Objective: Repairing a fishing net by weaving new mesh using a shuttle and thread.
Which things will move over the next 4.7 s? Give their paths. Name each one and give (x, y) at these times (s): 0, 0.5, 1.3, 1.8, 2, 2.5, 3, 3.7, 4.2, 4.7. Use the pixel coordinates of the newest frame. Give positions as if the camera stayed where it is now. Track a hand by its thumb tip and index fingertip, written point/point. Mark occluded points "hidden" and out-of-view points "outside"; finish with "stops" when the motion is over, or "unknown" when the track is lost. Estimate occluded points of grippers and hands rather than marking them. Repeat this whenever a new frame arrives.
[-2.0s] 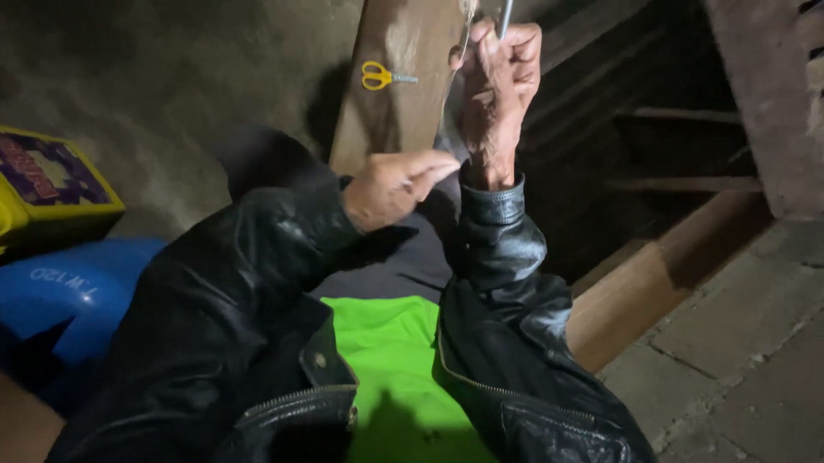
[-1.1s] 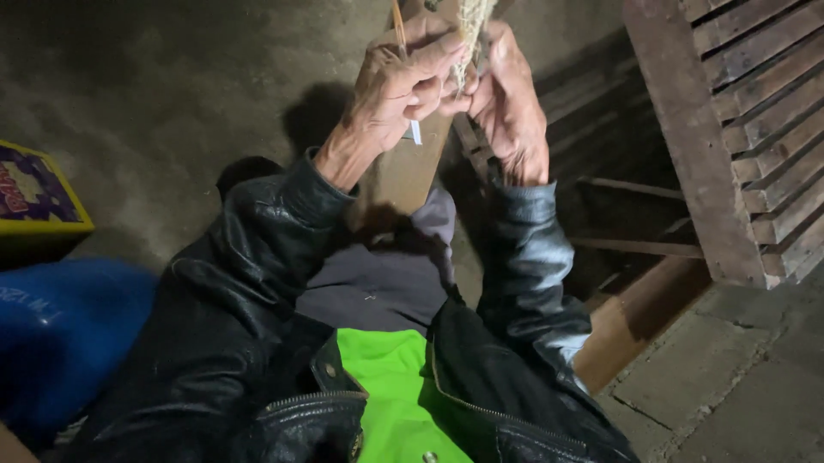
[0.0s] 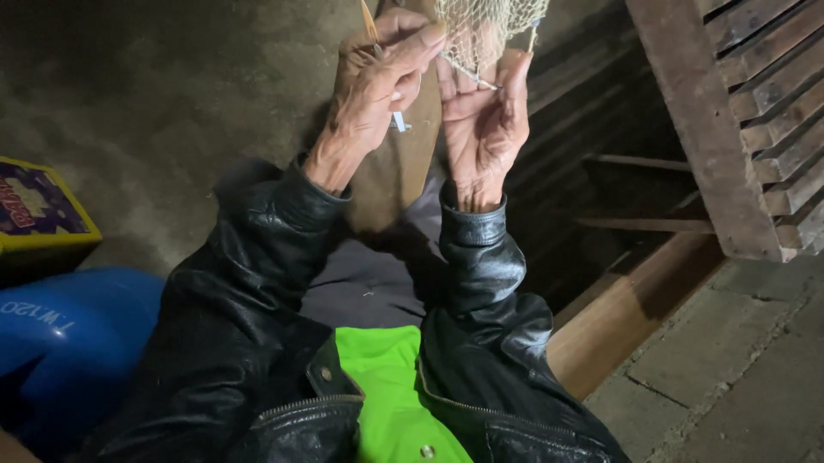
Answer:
cream fishing net with metal sinkers: (484, 26) (479, 21) (467, 7) (467, 11) (469, 6) (476, 3) (469, 8) (459, 11) stops
wooden netting shuttle wound with white thread: (385, 71) (362, 78) (418, 77) (435, 88) (441, 101) (448, 108) (445, 101) (457, 78) (457, 77) (458, 69)
left hand: (436, 44)/(433, 39) (349, 16)/(389, 44) (407, 107)/(421, 67) (428, 106)/(437, 75) (434, 118)/(447, 91) (444, 121)/(449, 107) (442, 114)/(444, 98) (447, 95)/(444, 89) (447, 100)/(444, 93) (449, 88)/(451, 85)
right hand: (525, 65)/(504, 20) (521, 62)/(505, 26) (507, 61)/(479, 57) (510, 60)/(490, 54) (515, 58)/(499, 44) (513, 62)/(487, 57) (504, 65)/(482, 59) (495, 72)/(479, 63) (492, 72)/(475, 68) (492, 61)/(476, 55)

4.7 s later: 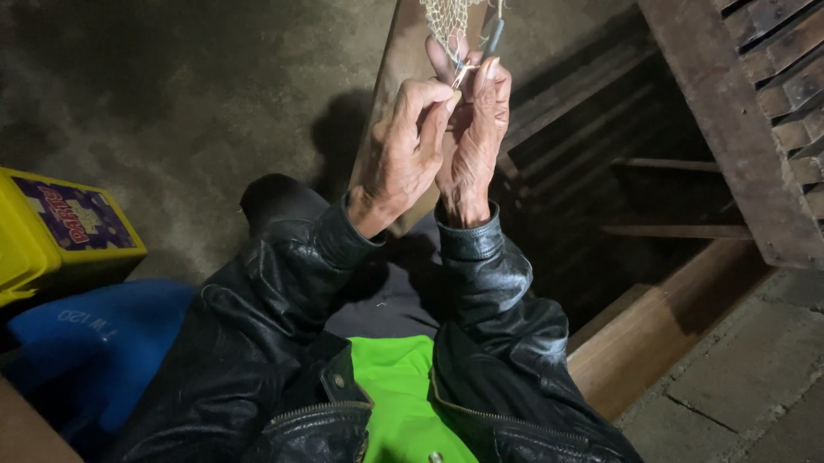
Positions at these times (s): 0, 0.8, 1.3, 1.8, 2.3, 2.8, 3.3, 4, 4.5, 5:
cream fishing net with metal sinkers: (451, 23) (446, 3) outside outside outside outside outside outside outside outside
wooden netting shuttle wound with white thread: (456, 82) (456, 70) (457, 108) (431, 96) (418, 81) (409, 76) (419, 81) (435, 87) (435, 77) (434, 76)
left hand: (447, 101)/(449, 99) (450, 97)/(449, 83) (433, 112)/(439, 102) outside outside (386, 15)/(386, 0) (418, 28)/outside outside (418, 116)/(426, 111) (417, 107)/(425, 113)
right hand: (491, 73)/(475, 68) (496, 71)/(470, 56) (513, 58)/(505, 48) (479, 34)/(472, 42) (468, 25)/(456, 23) (466, 35)/(454, 11) (450, 35)/(439, 32) (466, 36)/(456, 40) (480, 20)/(465, 24) (482, 21)/(475, 19)

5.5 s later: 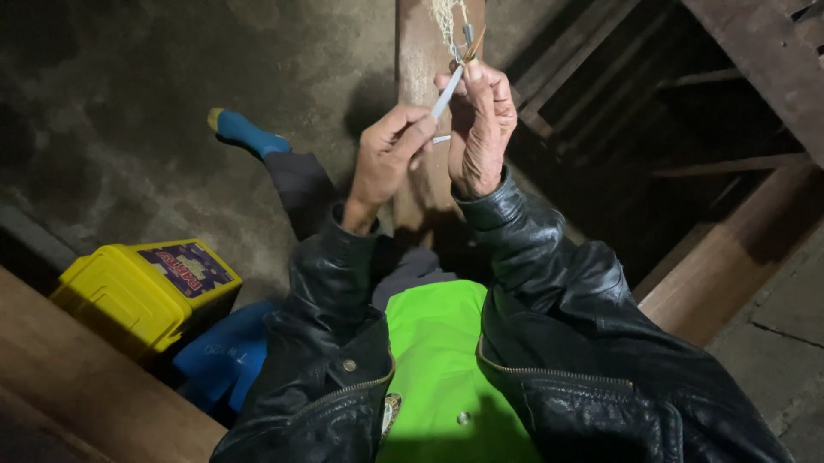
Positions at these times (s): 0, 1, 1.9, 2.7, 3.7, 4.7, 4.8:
cream fishing net with metal sinkers: (447, 21) (419, 17) (413, 16) outside outside outside (444, 0)
wooden netting shuttle wound with white thread: (447, 95) (424, 91) (428, 108) (424, 88) (421, 63) (430, 89) (429, 95)
left hand: (430, 122)/(437, 130) (411, 120)/(420, 121) (434, 67)/(434, 47) (431, 17)/(431, 29) (418, 15)/(422, 17) (433, 43)/(438, 33) (438, 47)/(443, 31)
right hand: (474, 75)/(468, 72) (443, 66)/(435, 66) (441, 78)/(436, 71) (438, 53)/(438, 53) (444, 28)/(445, 25) (467, 42)/(459, 41) (468, 38)/(461, 41)

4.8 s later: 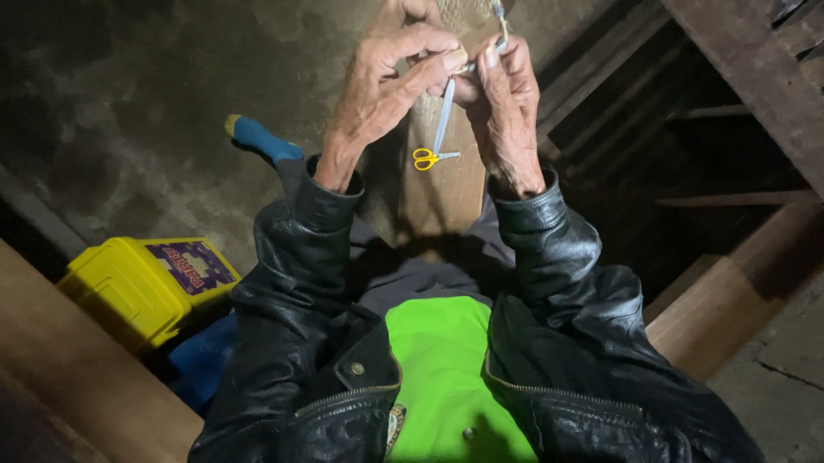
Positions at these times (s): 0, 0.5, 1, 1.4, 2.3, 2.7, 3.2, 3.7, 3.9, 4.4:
cream fishing net with metal sinkers: (466, 21) (471, 24) (473, 31) (467, 39) (455, 28) (449, 42) (448, 53) (445, 57) stops
wooden netting shuttle wound with white thread: (445, 108) (455, 116) (461, 117) (462, 126) (453, 116) (451, 130) (454, 139) (445, 147) (445, 152) (441, 160)
left hand: (458, 63)/(463, 49) (461, 61)/(462, 58) (459, 63)/(454, 71) (458, 85)/(460, 78) (444, 157)/(448, 153) (433, 161)/(442, 165) (439, 172)/(444, 170) (430, 169)/(431, 158) (428, 173)/(428, 161) (424, 183)/(425, 172)
right hand: (487, 57)/(480, 59) (491, 64)/(487, 62) (487, 89)/(483, 87) (495, 98)/(481, 102) (495, 77)/(478, 76) (500, 88)/(481, 90) (504, 109)/(423, 100) (496, 115)/(468, 126) (502, 116)/(436, 92) (510, 105)/(474, 125)

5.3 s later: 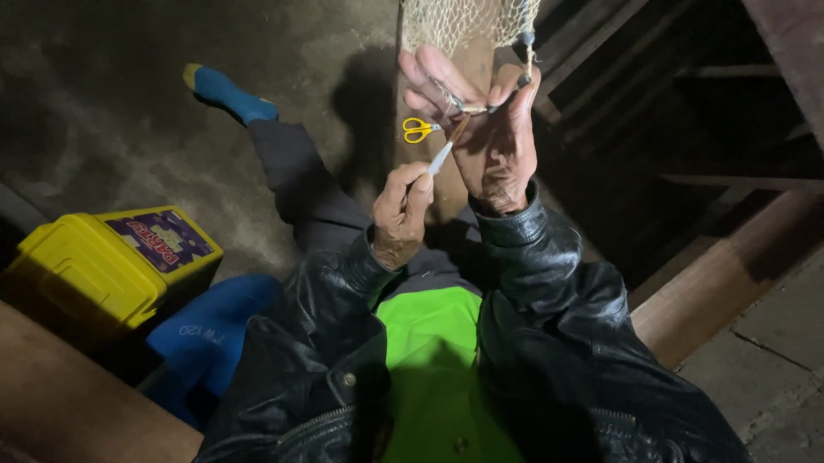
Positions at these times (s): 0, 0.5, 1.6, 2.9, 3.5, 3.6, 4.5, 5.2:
cream fishing net with metal sinkers: (463, 23) (460, 25) (449, 26) (447, 25) (468, 30) (477, 24) (434, 31) (450, 36)
wooden netting shuttle wound with white thread: (442, 154) (442, 147) (466, 95) (372, 113) (425, 197) (427, 200) (394, 138) (387, 140)
left hand: (424, 184)/(429, 170) (427, 176)/(434, 163) (400, 100)/(399, 72) (388, 129)/(393, 130) (466, 176)/(480, 166) (468, 181)/(475, 170) (440, 112)/(436, 107) (437, 118)/(432, 120)
right hand: (535, 85)/(486, 103) (529, 88)/(486, 109) (532, 92)/(477, 64) (525, 78)/(468, 101) (530, 74)/(469, 91) (514, 70)/(463, 90) (479, 93)/(467, 108) (476, 110)/(461, 105)

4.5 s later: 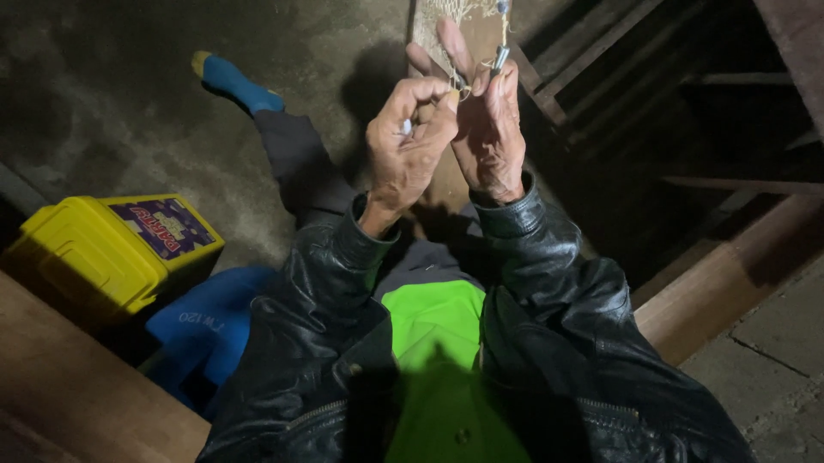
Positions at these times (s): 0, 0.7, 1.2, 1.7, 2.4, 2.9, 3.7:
cream fishing net with metal sinkers: (453, 21) (468, 25) (462, 33) (466, 34) (463, 38) (459, 34) (459, 33)
wooden netting shuttle wound with white thread: (407, 127) (400, 129) (405, 140) (434, 175) (462, 201) (418, 177) (374, 171)
left hand: (454, 104)/(450, 97) (451, 109)/(446, 111) (452, 118)/(446, 121) (479, 151)/(475, 145) (512, 183)/(513, 171) (491, 157)/(492, 152) (443, 149)/(450, 144)
right hand: (495, 84)/(482, 100) (492, 101)/(476, 96) (506, 96)/(488, 84) (509, 97)/(491, 87) (507, 88)/(488, 86) (504, 80)/(487, 77) (486, 84)/(486, 76)

